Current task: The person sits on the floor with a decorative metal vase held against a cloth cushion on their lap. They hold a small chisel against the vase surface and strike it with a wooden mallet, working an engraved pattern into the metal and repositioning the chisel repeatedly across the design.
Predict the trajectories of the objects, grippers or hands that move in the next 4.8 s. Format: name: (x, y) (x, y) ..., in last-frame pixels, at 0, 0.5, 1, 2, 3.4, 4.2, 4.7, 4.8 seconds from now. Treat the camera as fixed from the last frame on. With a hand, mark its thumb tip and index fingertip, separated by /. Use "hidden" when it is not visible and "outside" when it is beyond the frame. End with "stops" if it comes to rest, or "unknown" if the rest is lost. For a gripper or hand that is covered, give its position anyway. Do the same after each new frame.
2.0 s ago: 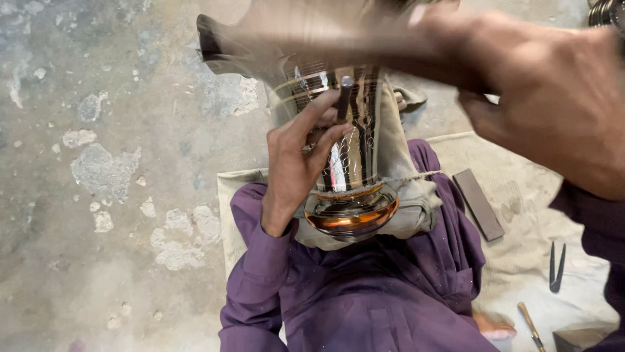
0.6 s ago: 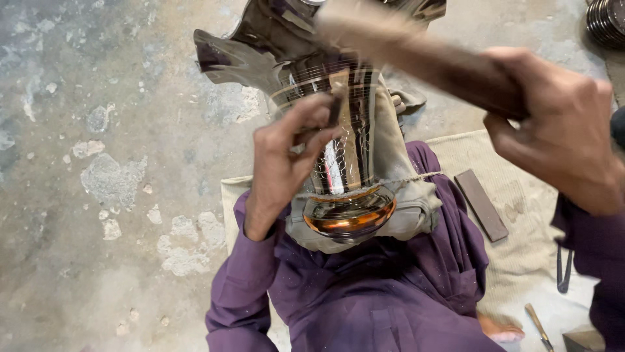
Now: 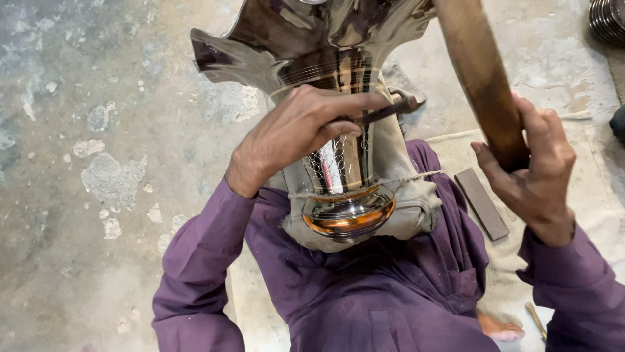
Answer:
small metal chisel: (383, 113) (384, 118) (373, 97) (352, 96) (333, 99) (353, 96) (372, 97) (375, 100)
wooden mallet stick: (480, 78) (440, 103) (553, 55) (414, 26) (388, 35) (400, 49) (437, 56) (517, 50)
left hand: (364, 136)/(390, 96) (353, 135)/(382, 107) (359, 125)/(372, 83) (352, 123)/(348, 86) (346, 120)/(328, 87) (354, 124)/(347, 85) (361, 126)/(369, 83) (363, 127)/(373, 84)
right hand: (478, 147)/(517, 106) (477, 143)/(490, 115) (506, 111)/(558, 52) (526, 61)/(506, 18) (498, 54)/(477, 0) (490, 56)/outside (500, 84)/(488, 41) (484, 97)/(506, 56)

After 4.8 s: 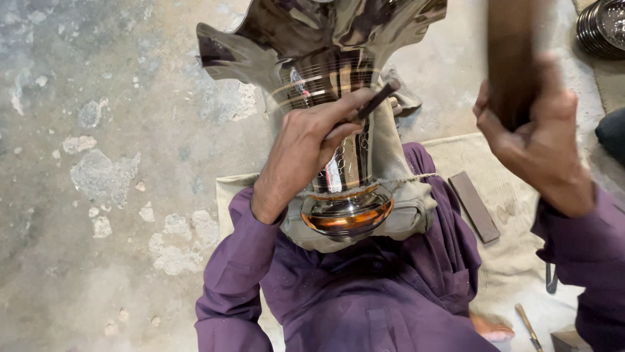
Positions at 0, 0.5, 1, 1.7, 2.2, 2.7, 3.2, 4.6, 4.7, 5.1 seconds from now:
small metal chisel: (374, 102) (317, 91) (326, 91) (326, 89) (354, 90) (371, 100) (383, 112) (373, 96) (367, 94) (353, 90)
wooden mallet stick: (512, 57) (472, 58) (414, 18) (340, 26) (388, 33) (521, 43) (454, 85) (526, 42) (428, 58) (506, 25)
left hand: (361, 128)/(372, 86) (334, 114)/(313, 78) (343, 114)/(317, 80) (341, 115)/(321, 85) (349, 122)/(351, 81) (356, 129)/(369, 89) (362, 133)/(390, 98) (356, 122)/(368, 84) (355, 120)/(364, 83) (351, 121)/(348, 78)
right hand: (479, 101)/(501, 62) (510, 98)/(513, 53) (487, 53)/outside (456, 25)/outside (477, 64)/(467, 13) (485, 98)/(491, 73) (478, 137)/(497, 96) (479, 113)/(499, 61) (504, 97)/(494, 58) (492, 82)/outside

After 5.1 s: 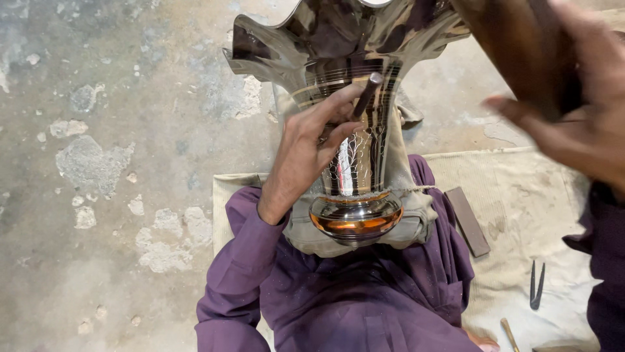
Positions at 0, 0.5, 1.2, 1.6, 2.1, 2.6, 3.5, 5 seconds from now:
small metal chisel: (365, 98) (355, 101) (341, 101) (340, 102) (338, 109) (324, 98) (320, 100) (358, 94)
wooden mallet stick: (518, 51) (400, 52) (403, 36) (359, 25) (358, 34) (382, 20) (319, 48) (436, 49)
left hand: (359, 128)/(362, 86) (358, 124)/(352, 87) (351, 125)/(335, 95) (351, 125)/(334, 95) (353, 131)/(336, 103) (343, 118)/(319, 92) (342, 117)/(315, 93) (355, 120)/(357, 84)
right hand: (499, 102)/(541, 26) (505, 74)/(472, 16) (487, 74)/(452, 14) (477, 47)/outside (479, 50)/(436, 0) (473, 46)/(462, 0) (429, 31)/(381, 1) (534, 86)/(516, 27)

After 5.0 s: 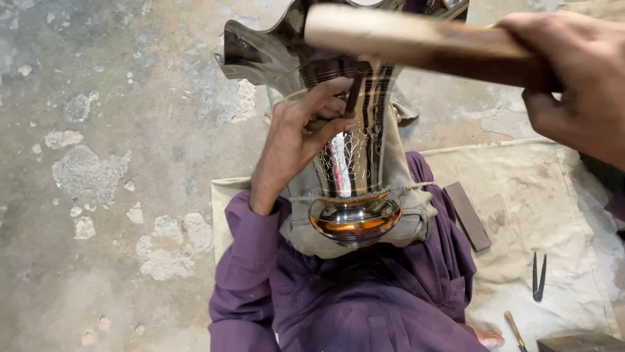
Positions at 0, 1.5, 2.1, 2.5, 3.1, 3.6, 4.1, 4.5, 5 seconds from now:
small metal chisel: (353, 94) (379, 111) (342, 97) (326, 95) (318, 101) (314, 114) (318, 120) (302, 110) (301, 114)
wooden mallet stick: (430, 46) (562, 57) (417, 33) (388, 30) (338, 26) (346, 53) (342, 67) (320, 41) (290, 57)
left hand: (351, 119)/(352, 84) (359, 133)/(376, 97) (349, 116)/(337, 79) (344, 118)/(320, 86) (339, 120)/(313, 94) (340, 125)/(311, 106) (341, 128)/(313, 109) (331, 120)/(297, 104) (331, 122)/(297, 107)
right hand: (529, 79)/(509, 21) (508, 104)/(549, 61) (522, 58)/(504, 10) (499, 31)/outside (482, 29)/outside (447, 27)/(390, 6) (450, 38)/(374, 17) (433, 36)/(406, 4) (387, 29)/(398, 19)

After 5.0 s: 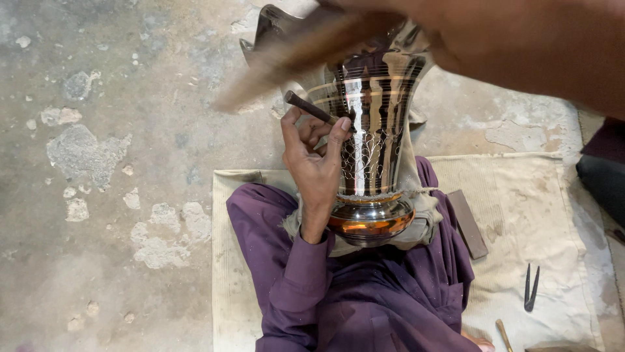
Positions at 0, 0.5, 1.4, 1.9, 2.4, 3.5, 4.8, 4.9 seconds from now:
small metal chisel: (312, 110) (326, 99) (332, 103) (360, 97) (377, 112) (384, 99) (351, 88) (357, 93)
wooden mallet stick: (308, 51) (314, 15) (380, 44) (398, 16) (477, 82) (503, 82) (550, 30) (487, 55)
left hand: (343, 120)/(309, 103) (348, 118)/(323, 92) (349, 121)/(326, 93) (356, 124)/(353, 87) (361, 134)/(374, 104) (369, 126)/(382, 84) (353, 118)/(345, 79) (357, 121)/(354, 82)
right hand: (409, 31)/(420, 22) (466, 33)/(460, 9) (484, 24)/(459, 2) (505, 61)/(496, 8) (547, 123)/(550, 71) (522, 139)/(532, 77) (520, 81)/(522, 22) (527, 97)/(513, 35)

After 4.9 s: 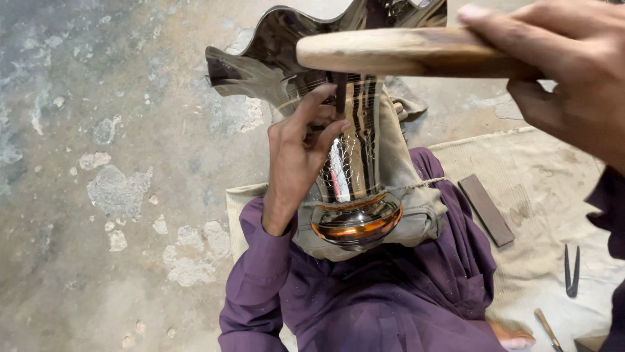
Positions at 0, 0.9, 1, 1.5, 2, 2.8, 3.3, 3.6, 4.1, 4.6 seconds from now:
small metal chisel: (341, 97) (367, 104) (336, 99) (267, 194) (283, 181) (280, 179) (287, 117) (336, 92) (376, 98) (382, 111)
wooden mallet stick: (415, 54) (454, 107) (473, 119) (402, 265) (407, 281) (407, 281) (392, 274) (408, 276) (527, 136) (442, 118)
left hand: (346, 124)/(335, 87) (353, 134)/(366, 93) (339, 124)/(340, 88) (286, 200)/(265, 186) (301, 180)/(275, 169) (292, 174)/(271, 165) (305, 139)/(279, 105) (338, 118)/(336, 78) (358, 128)/(378, 87) (362, 135)/(385, 98)
right hand: (510, 73)/(476, 15) (496, 148)/(490, 105) (498, 156)/(503, 121) (436, 285)/(416, 258) (444, 18)/outside (426, 56)/(450, 0) (414, 299)/(408, 261) (422, 298)/(423, 263) (468, 203)/(476, 188) (453, 163)/(472, 149)

